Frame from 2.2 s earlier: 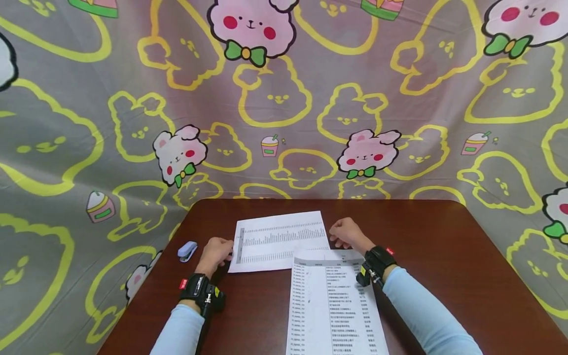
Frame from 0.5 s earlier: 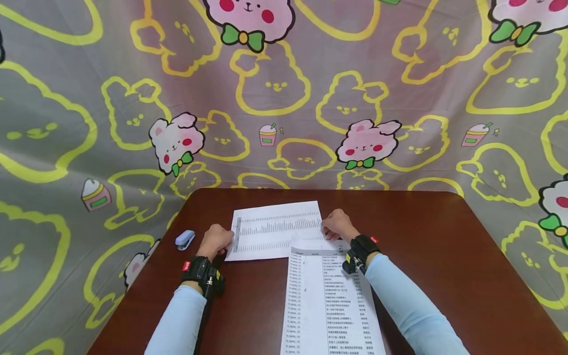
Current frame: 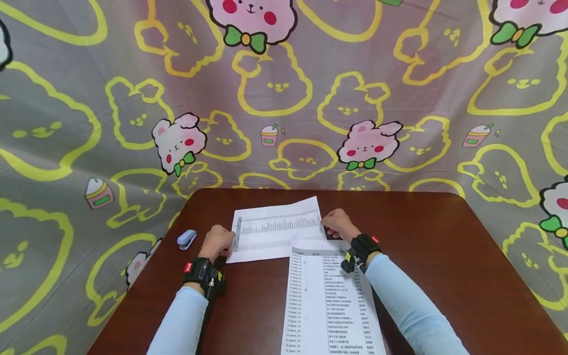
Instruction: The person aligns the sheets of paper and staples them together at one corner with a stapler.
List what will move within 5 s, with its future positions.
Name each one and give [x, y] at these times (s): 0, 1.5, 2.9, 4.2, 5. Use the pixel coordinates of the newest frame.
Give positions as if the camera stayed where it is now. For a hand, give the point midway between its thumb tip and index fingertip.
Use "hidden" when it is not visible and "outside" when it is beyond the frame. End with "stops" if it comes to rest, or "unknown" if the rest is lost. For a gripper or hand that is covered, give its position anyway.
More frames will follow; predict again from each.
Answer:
printed paper sheet: [277, 231] [281, 223] [286, 198] [284, 193] [294, 219]
left hand: [222, 235] [222, 240] [223, 215] [238, 212] [239, 213]
right hand: [309, 222] [310, 220] [316, 200] [315, 198] [319, 204]

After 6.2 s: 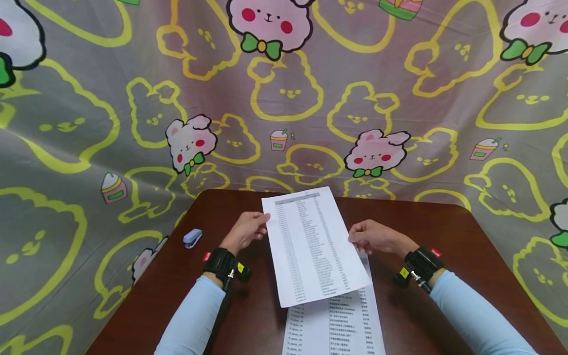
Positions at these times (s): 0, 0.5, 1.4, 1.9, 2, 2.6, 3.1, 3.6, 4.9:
printed paper sheet: [314, 245] [317, 259] [328, 284] [333, 293] [334, 294] stops
left hand: [260, 216] [265, 223] [279, 239] [284, 246] [284, 247] [285, 254] [281, 248] [284, 250] [291, 252]
right hand: [334, 239] [340, 256] [354, 288] [362, 297] [362, 298] [365, 304] [365, 282] [356, 262] [355, 263]

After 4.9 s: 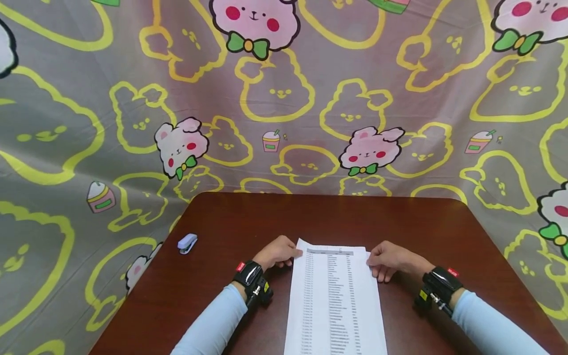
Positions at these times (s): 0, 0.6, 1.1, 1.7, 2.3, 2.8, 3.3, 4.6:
printed paper sheet: [333, 300] [331, 290] [332, 279] [332, 238] [332, 211] [329, 218] [328, 213] [326, 214]
stack of printed papers: hidden [335, 294] [335, 284] [333, 241] [333, 213] hidden hidden hidden
left hand: [287, 253] [284, 242] [285, 232] [277, 201] [276, 188] [275, 201] [275, 197] [278, 203]
right hand: [352, 263] [356, 255] [345, 237] [351, 198] [358, 189] [353, 202] [352, 202] [347, 208]

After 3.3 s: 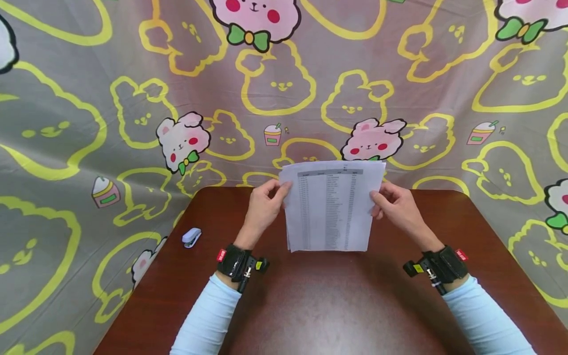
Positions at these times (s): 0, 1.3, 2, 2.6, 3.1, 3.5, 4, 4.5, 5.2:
printed paper sheet: [330, 206] [328, 207] [329, 209] [330, 215] [332, 213] [332, 220] [336, 247] [336, 262] [334, 273]
left hand: [278, 191] [280, 196] [282, 199] [281, 204] [282, 205] [282, 205] [286, 224] [288, 236] [287, 246]
right hand: [354, 195] [349, 201] [345, 204] [347, 204] [349, 204] [348, 204] [347, 224] [346, 239] [348, 247]

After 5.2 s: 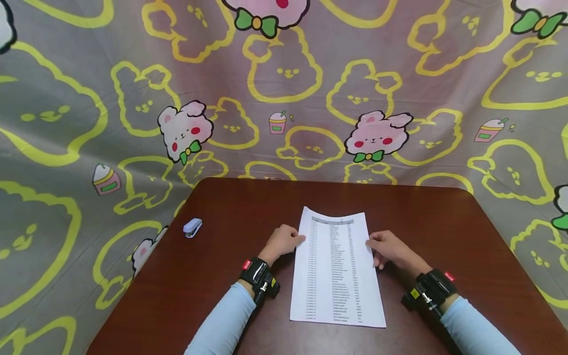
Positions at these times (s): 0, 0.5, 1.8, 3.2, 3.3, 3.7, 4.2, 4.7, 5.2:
small lavender stapler: [193, 227] [193, 227] [193, 227] hidden hidden [216, 234] [249, 230] [278, 228] [286, 225]
left hand: [289, 240] [288, 243] [244, 217] [191, 217] [195, 217] [207, 225] [237, 221] [267, 220] [275, 217]
right hand: [350, 242] [350, 246] [357, 240] [354, 238] [354, 238] [354, 238] [337, 231] [306, 215] [295, 213]

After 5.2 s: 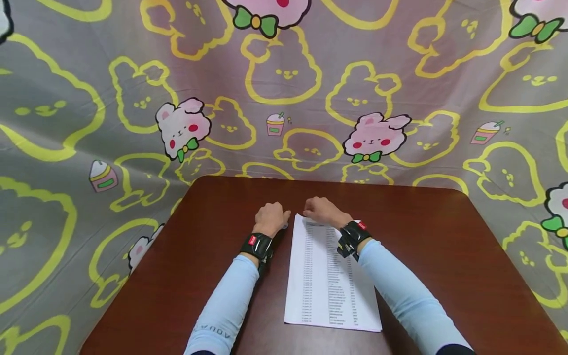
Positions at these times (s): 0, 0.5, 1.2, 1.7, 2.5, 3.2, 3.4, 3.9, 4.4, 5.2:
printed paper sheet: [331, 270] [331, 271] [330, 274] [323, 279] [304, 285] [316, 287] [315, 287] [324, 285] stops
right hand: [292, 213] [292, 216] [290, 221] [290, 220] [291, 225] [287, 230] [286, 229] stops

